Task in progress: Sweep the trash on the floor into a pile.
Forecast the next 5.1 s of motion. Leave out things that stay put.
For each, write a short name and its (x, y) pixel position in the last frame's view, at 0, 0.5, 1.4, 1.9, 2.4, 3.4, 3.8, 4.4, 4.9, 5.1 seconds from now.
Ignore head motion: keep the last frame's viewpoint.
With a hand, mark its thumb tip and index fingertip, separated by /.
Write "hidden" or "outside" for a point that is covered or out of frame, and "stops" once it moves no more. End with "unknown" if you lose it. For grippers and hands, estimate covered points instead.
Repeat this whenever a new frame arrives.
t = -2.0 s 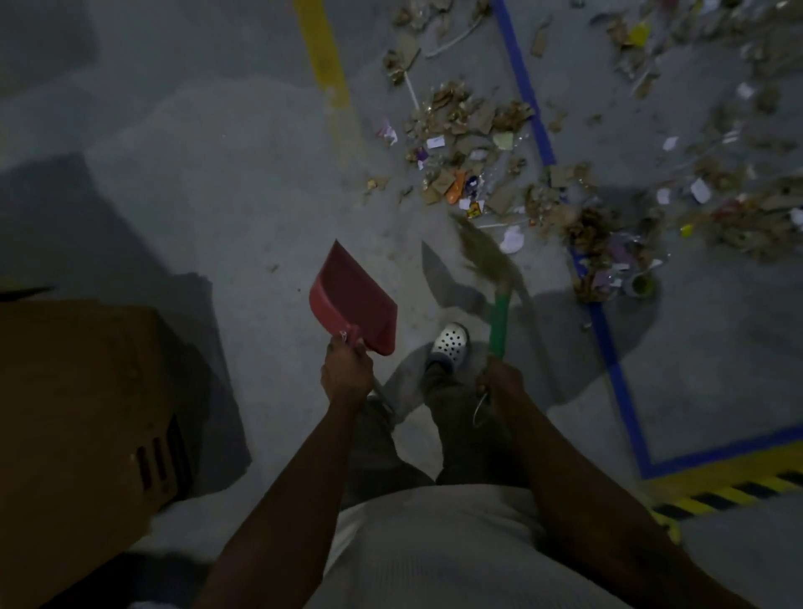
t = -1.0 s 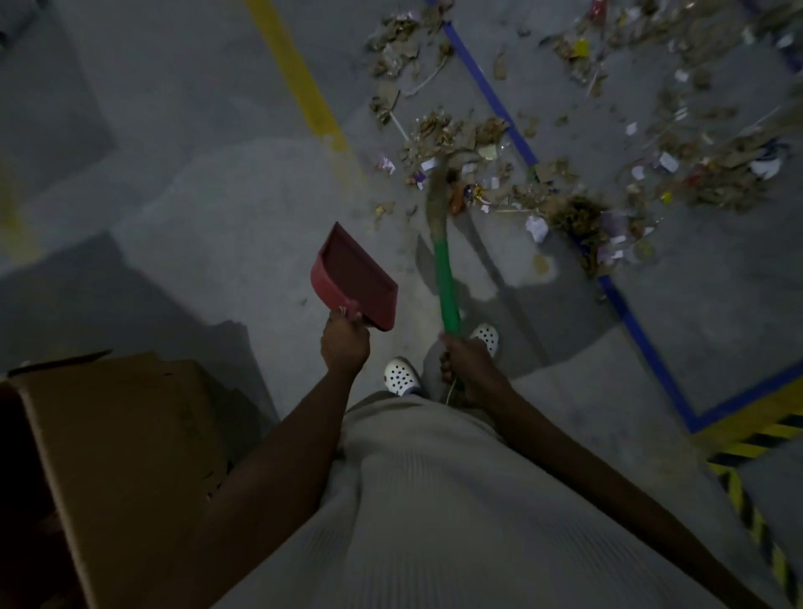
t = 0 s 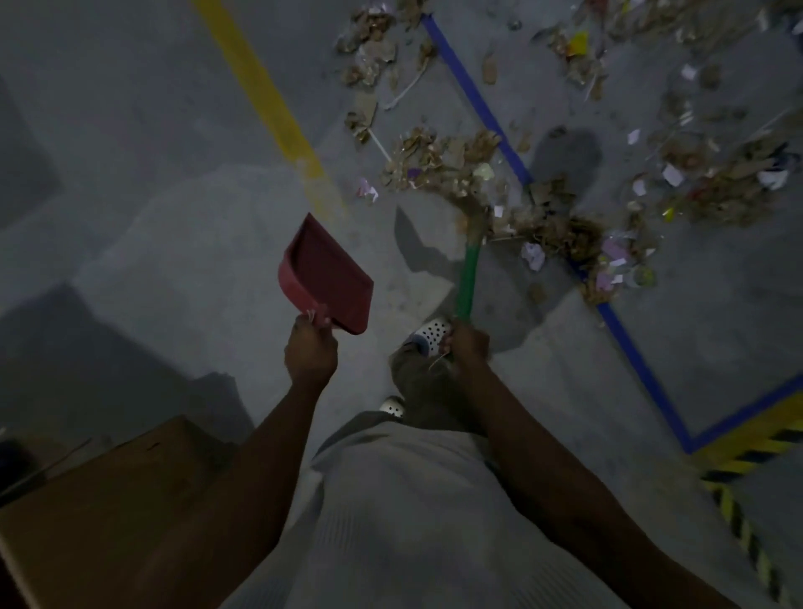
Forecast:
red plastic dustpan: (325, 278) (333, 246) (263, 184) (272, 139) (287, 108) (314, 117) (318, 106) (223, 79) (215, 32) outside
green-handled grass broom: (472, 255) (409, 269) (333, 198) (440, 147) (334, 118) (382, 148) (458, 134) (281, 73) (388, 8) outside
paper and cardboard scraps: (527, 201) (536, 184) (536, 184) (538, 137) (523, 35) (523, 35) (530, 44) (488, 5) outside outside
left hand: (324, 323)/(311, 330) (328, 290)/(314, 292) (264, 227)/(255, 239) (264, 175)/(252, 183) (277, 145)/(272, 152) (299, 150)/(294, 152) (303, 133)/(296, 136) (224, 110)/(214, 123) (208, 54)/(198, 66) outside/(204, 12)
right hand: (452, 323)/(449, 331) (448, 328)/(448, 340) (377, 246)/(382, 255) (405, 214)/(397, 222) (353, 201)/(351, 214) (411, 218)/(409, 225) (419, 202)/(410, 207) (314, 127)/(328, 147) (364, 71)/(360, 89) (345, 28)/(336, 45)

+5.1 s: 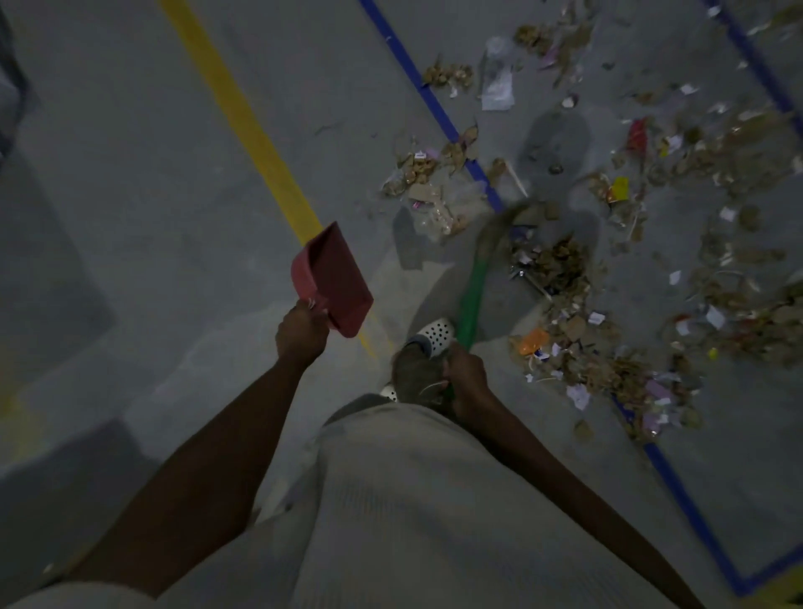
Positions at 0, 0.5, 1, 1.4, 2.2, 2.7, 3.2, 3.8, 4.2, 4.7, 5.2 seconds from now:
red plastic dustpan: (331, 280) (332, 226) (337, 186) (328, 133) (278, 121) (264, 125) (259, 114) (192, 91) (181, 33) outside outside
green-handled grass broom: (477, 279) (396, 250) (527, 217) (395, 163) (417, 127) (337, 195) (389, 96) (235, 72) (333, 23) (291, 42) (404, 52)
paper and cardboard scraps: (602, 289) (615, 271) (626, 230) (602, 207) (560, 174) (547, 166) (563, 186) (560, 149) (560, 149) (560, 149) (576, 150)
left hand: (322, 310)/(310, 313) (324, 258)/(308, 265) (323, 200)/(308, 210) (311, 155)/(295, 167) (263, 141)/(249, 151) (250, 141)/(238, 150) (246, 131)/(236, 140) (189, 106)/(182, 120) (172, 46)/(168, 60) outside/(206, 7) outside
right hand: (450, 342)/(441, 358) (426, 293)/(430, 302) (473, 267)/(465, 269) (402, 234)/(410, 258) (382, 200)/(372, 216) (353, 227)/(356, 242) (355, 163)/(361, 189) (272, 114)/(281, 124) (319, 70)/(321, 93) (318, 76)/(330, 96) (353, 102)/(355, 128)

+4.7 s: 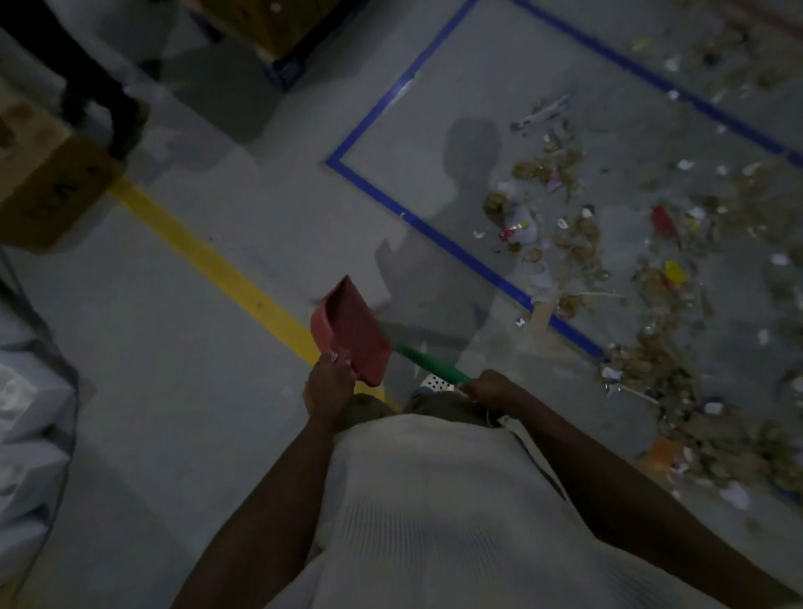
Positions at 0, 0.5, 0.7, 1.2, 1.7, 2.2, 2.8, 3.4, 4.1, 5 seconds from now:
red plastic dustpan: (350, 331) (389, 315) (392, 306) (386, 247) (397, 169) (406, 161) (393, 142) (440, 92) (398, 60) (409, 6)
green-handled grass broom: (414, 355) (526, 327) (497, 300) (499, 276) (437, 204) (508, 200) (440, 160) (513, 126) (485, 103) (491, 47)
paper and cardboard scraps: (671, 308) (681, 316) (680, 299) (680, 299) (680, 299) (662, 202) (654, 175) (694, 150) (668, 187) (668, 187)
left hand: (345, 361)/(337, 369) (373, 342)/(362, 342) (380, 333)/(367, 335) (368, 273)/(358, 274) (382, 195)/(377, 195) (381, 182)/(371, 183) (375, 164)/(364, 167) (418, 113)/(407, 116) (384, 81)/(375, 85) (391, 19)/(385, 24)
right hand: (459, 386)/(472, 395) (501, 397)/(501, 410) (492, 392)/(499, 408) (503, 330)/(502, 349) (442, 275)/(439, 299) (464, 247)/(457, 261) (446, 207)/(442, 211) (470, 173)/(451, 195) (468, 138)/(462, 168) (470, 85)/(460, 97)

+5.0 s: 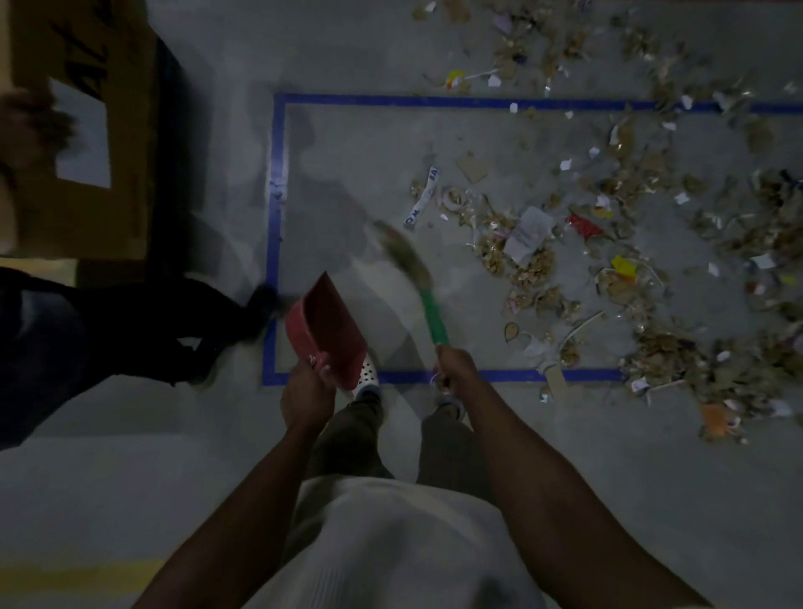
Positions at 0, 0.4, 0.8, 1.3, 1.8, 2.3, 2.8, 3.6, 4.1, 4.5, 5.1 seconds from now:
red plastic dustpan: (326, 331) (338, 308) (342, 270) (347, 229) (389, 184) (419, 152) (437, 126) (452, 95) (416, 67) (414, 32) outside
green-handled grass broom: (427, 295) (449, 295) (377, 275) (473, 220) (435, 191) (550, 154) (491, 150) (545, 89) (485, 53) (534, 37) outside
paper and cardboard scraps: (627, 264) (636, 257) (610, 237) (621, 207) (649, 167) (677, 147) (701, 149) (715, 67) (656, 79) (664, 34) (629, 16)
left hand: (324, 367)/(314, 366) (330, 343)/(322, 343) unknown
right hand: (438, 352)/(435, 368) (435, 386)/(431, 411) (408, 326)/(409, 342) (445, 280)/(431, 296) (447, 246)/(443, 259) (527, 207)/(523, 209) (503, 223)/(497, 239) (512, 171)/(501, 183) (494, 107)/(489, 114) (487, 97)/(475, 103) (467, 35)/(465, 51)

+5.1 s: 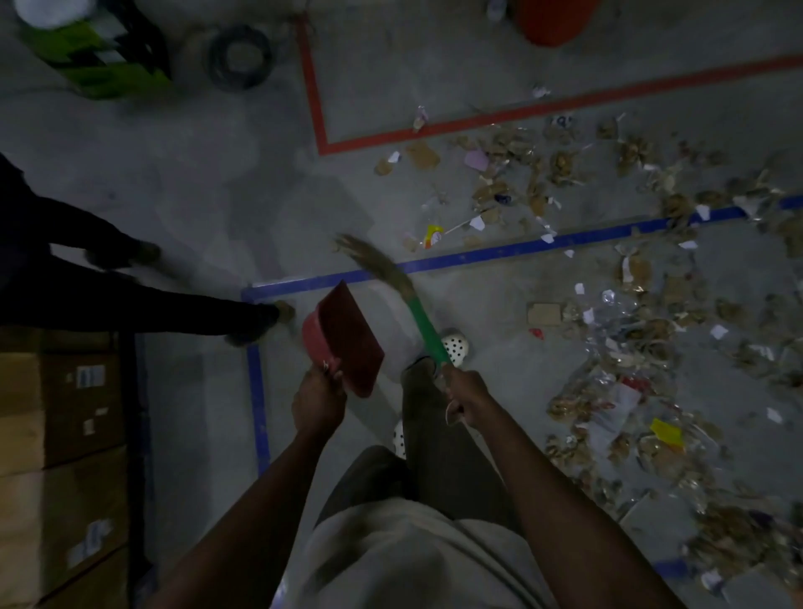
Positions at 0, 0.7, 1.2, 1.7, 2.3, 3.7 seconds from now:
red plastic dustpan: (343, 340) (322, 272) (324, 242) (338, 212) (342, 129) (310, 68)
green-handled grass broom: (415, 305) (363, 253) (421, 202) (445, 210) (392, 79) (358, 38)
paper and cardboard scraps: (659, 377) (659, 377) (607, 220) (667, 232) (643, 103) (640, 307)
left hand: (337, 372)/(331, 377) (329, 309)/(323, 312) (332, 271)/(323, 283) (341, 251)/(327, 252) (332, 159)/(324, 165) (303, 93)/(294, 96)
right hand: (445, 360)/(445, 381) (424, 317)/(438, 336) (404, 286)/(399, 307) (472, 270)/(471, 275) (379, 171)/(372, 187) (368, 96)/(363, 108)

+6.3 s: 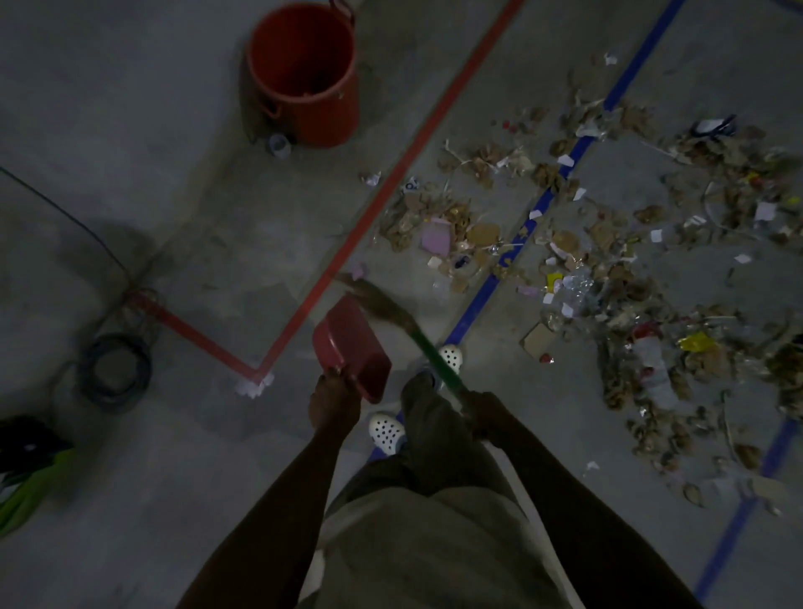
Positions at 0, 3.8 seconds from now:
red plastic dustpan: (351, 349) (103, 295)
green-handled grass broom: (420, 339) (114, 245)
left hand: (349, 380)/(336, 378) (117, 323)/(113, 329)
right hand: (461, 391)/(460, 410) (169, 296)/(167, 304)

